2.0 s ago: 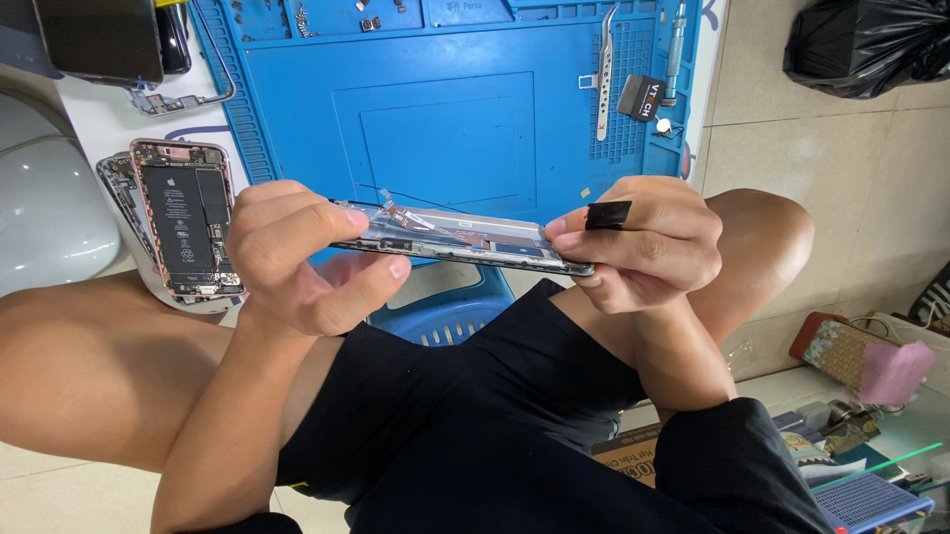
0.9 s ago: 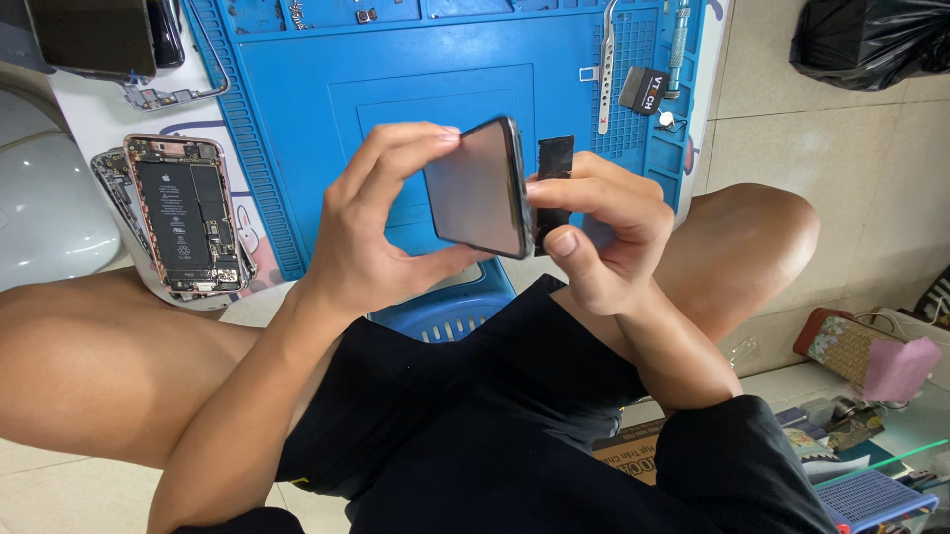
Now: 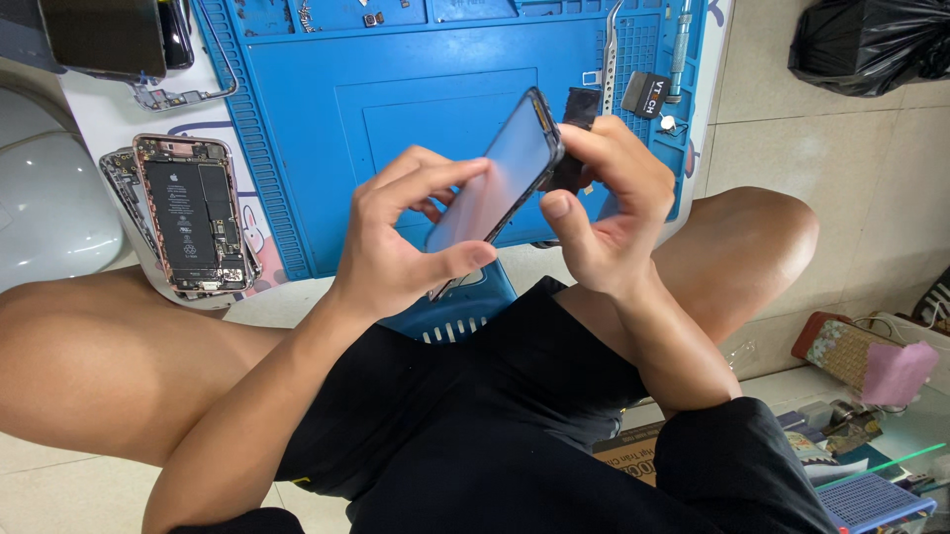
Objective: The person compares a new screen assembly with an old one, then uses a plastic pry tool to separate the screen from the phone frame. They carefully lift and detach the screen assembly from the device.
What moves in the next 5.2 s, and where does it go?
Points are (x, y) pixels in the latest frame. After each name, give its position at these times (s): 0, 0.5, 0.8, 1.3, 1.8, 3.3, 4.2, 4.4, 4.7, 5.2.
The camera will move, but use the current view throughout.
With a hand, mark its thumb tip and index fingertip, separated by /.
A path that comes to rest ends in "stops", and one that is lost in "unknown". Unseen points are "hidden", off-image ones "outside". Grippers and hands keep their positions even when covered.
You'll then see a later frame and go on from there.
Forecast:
phone screen assembly with frame: (494, 185) (467, 167) (456, 161) (437, 153) (440, 106) (427, 193) stops
thin black plastic strip: (573, 136) (561, 133) (554, 127) (555, 149) (555, 166) (521, 125) (472, 123) stops
left hand: (491, 250)/(486, 165) (495, 232)/(442, 139) (483, 212)/(425, 136) (478, 193)/(417, 124) (368, 154)/(330, 87) (441, 142)/(411, 175) (450, 152)/(430, 127) (447, 151)/(432, 129) stops
right hand: (555, 196)/(545, 140) (555, 193)/(533, 157) (544, 176)/(526, 167) (549, 150)/(536, 173) (549, 132)/(532, 163) (508, 129)/(504, 124) (463, 117)/(461, 125) stops

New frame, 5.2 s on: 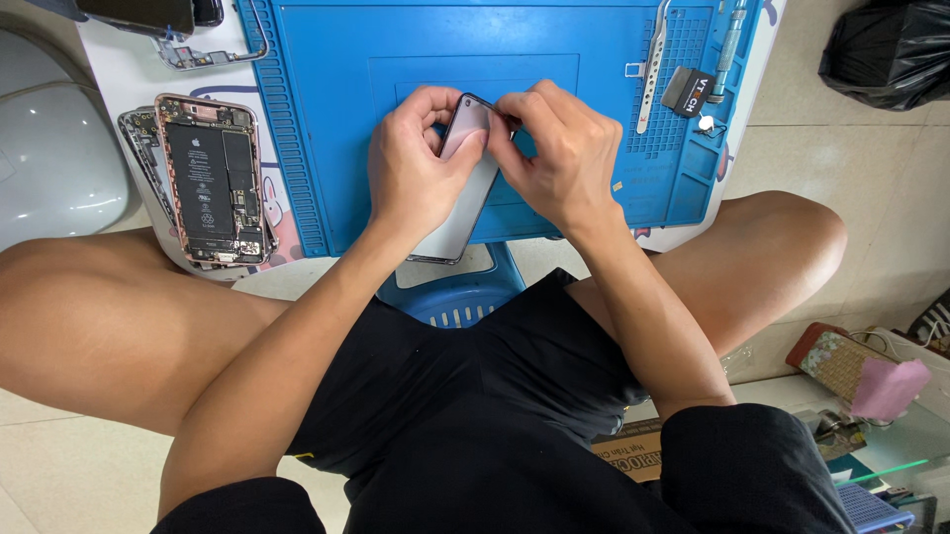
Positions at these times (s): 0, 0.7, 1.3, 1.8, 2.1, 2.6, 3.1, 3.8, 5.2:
thin black plastic strip: (508, 119) (508, 119) (516, 130) (518, 133) (519, 136) (521, 139) (532, 137) (531, 134) (540, 127)
right hand: (502, 104)/(502, 113) (496, 102)/(498, 113) (496, 100)/(499, 111) (502, 108)/(515, 137) (506, 106)/(509, 129) (516, 109)/(520, 132) (517, 114)/(522, 129) (511, 114)/(515, 127) (521, 113)/(524, 120)

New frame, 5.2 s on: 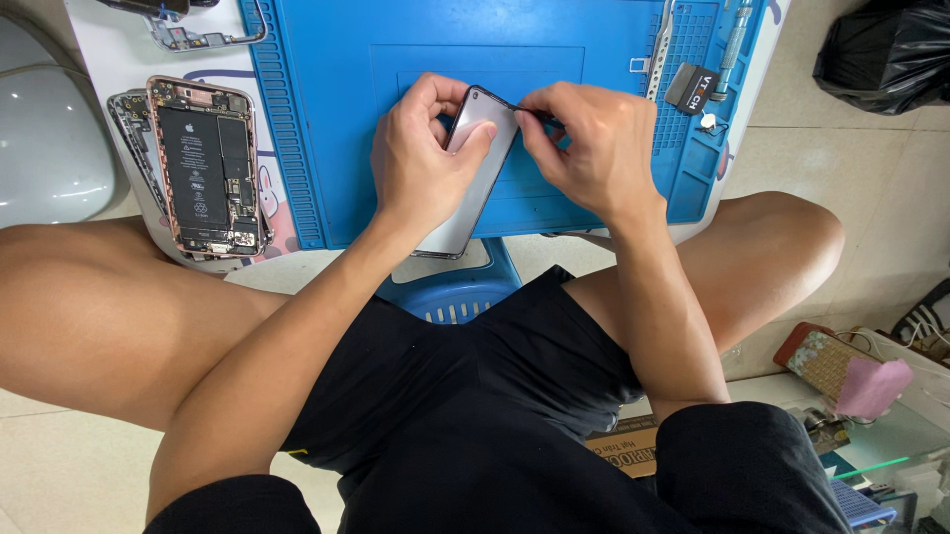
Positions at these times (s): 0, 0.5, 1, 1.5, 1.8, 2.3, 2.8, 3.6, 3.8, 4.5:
thin black plastic strip: (545, 120) (543, 126) (545, 125) (555, 106) (554, 104) (544, 117) (529, 133) (546, 104) (548, 104) (550, 88)

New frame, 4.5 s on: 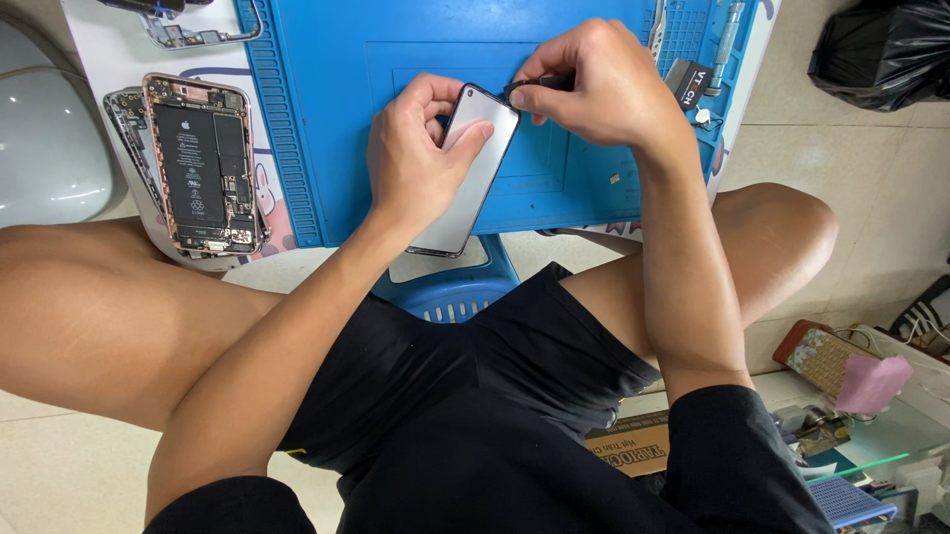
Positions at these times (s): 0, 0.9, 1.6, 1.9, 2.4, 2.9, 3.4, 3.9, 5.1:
phone screen assembly with frame: (460, 171) (451, 160) (441, 153) (446, 157) (457, 161) (464, 119) (442, 155) (440, 147) (437, 146)
thin black plastic strip: (546, 83) (584, 119) (584, 119) (584, 119) hidden hidden hidden hidden hidden
black VT.CH pry card: (687, 83) (698, 78) (695, 91) (667, 82) (577, 133) (616, 111) (578, 133) (553, 105) (521, 113)
left hand: (491, 125)/(469, 101) (488, 118)/(481, 97) (491, 128)/(474, 75) (498, 133)/(487, 88) (514, 145)/(498, 78) (467, 99)/(461, 76) (447, 118)/(458, 115) (459, 116)/(457, 101) (462, 185)/(458, 107)
right hand: (516, 94)/(518, 104) (677, 72)/(709, 57) (667, 88)/(704, 84) (653, 70)/(675, 74) (526, 128)/(538, 149) (561, 104)/(565, 126) (532, 133)/(535, 133) (548, 106)/(544, 106) (509, 109)/(507, 108)

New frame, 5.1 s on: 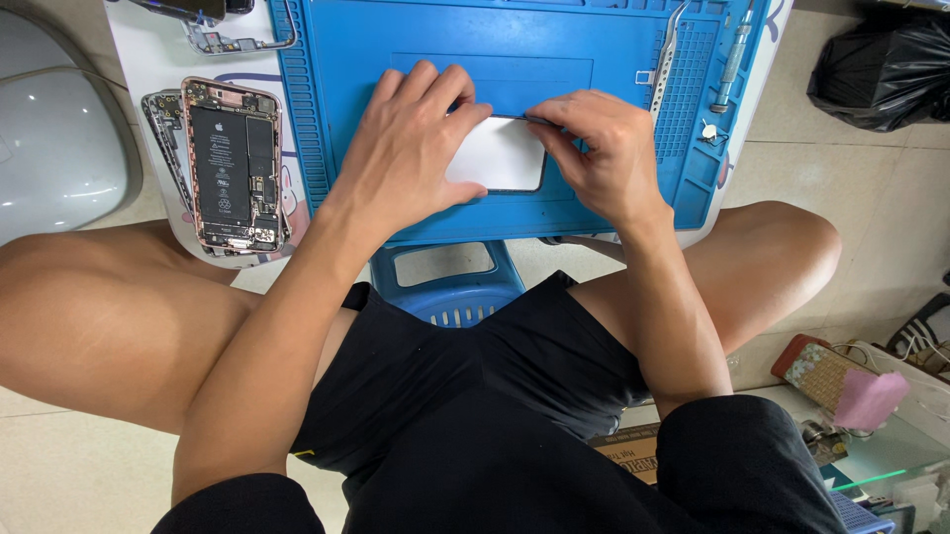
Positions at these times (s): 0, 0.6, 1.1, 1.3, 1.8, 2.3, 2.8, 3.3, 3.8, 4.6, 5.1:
black VT.CH pry card: (543, 123) (542, 127) (541, 114) (538, 104) (536, 98) (532, 103) (541, 113) (552, 118) (563, 140) (563, 163) (560, 153)
right hand: (529, 119)/(528, 119) (533, 121)/(530, 121) (535, 113)/(531, 113) (537, 102)/(533, 107) (533, 101)/(520, 81) (534, 109)/(526, 62) (547, 101)/(527, 93) (555, 108)/(540, 98) (567, 132)/(566, 145) (568, 156)/(567, 170) (566, 140)/(566, 159)

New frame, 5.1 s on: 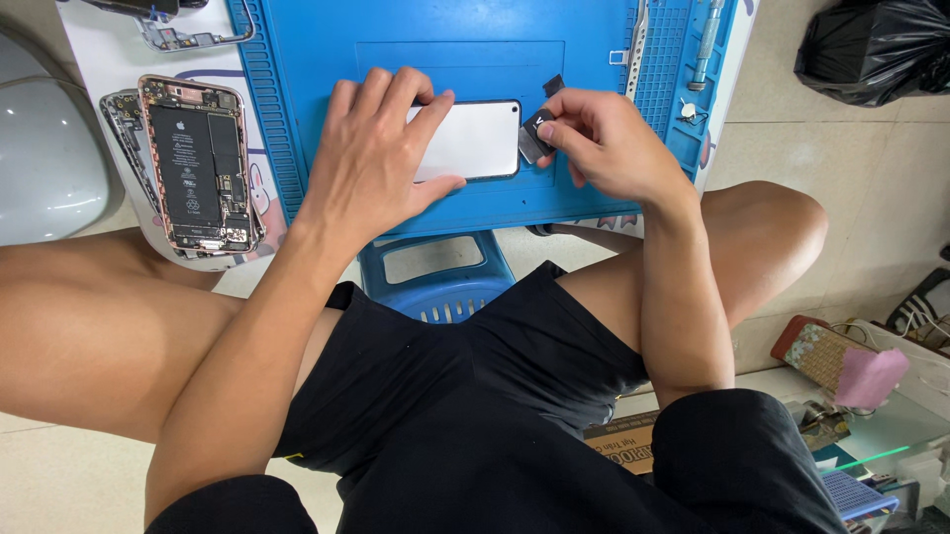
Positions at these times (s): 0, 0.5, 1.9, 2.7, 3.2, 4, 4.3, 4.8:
black VT.CH pry card: (536, 138) (533, 119) (521, 118) (518, 113) (521, 93) (533, 44) stops
left hand: (461, 183)/(444, 95) (459, 177)/(437, 90) (471, 173)/(468, 81) (471, 171)/(484, 81) (472, 172)/(451, 84) (477, 141)/(493, 123) (486, 157)/(472, 121) (497, 174)/(446, 111)
right hand: (541, 124)/(542, 145) (538, 106)/(537, 123) (528, 116)/(534, 132) (524, 106)/(521, 120) (530, 83)/(531, 97) (514, 118)/(510, 125) (522, 108)/(516, 121) (529, 112)/(521, 124)

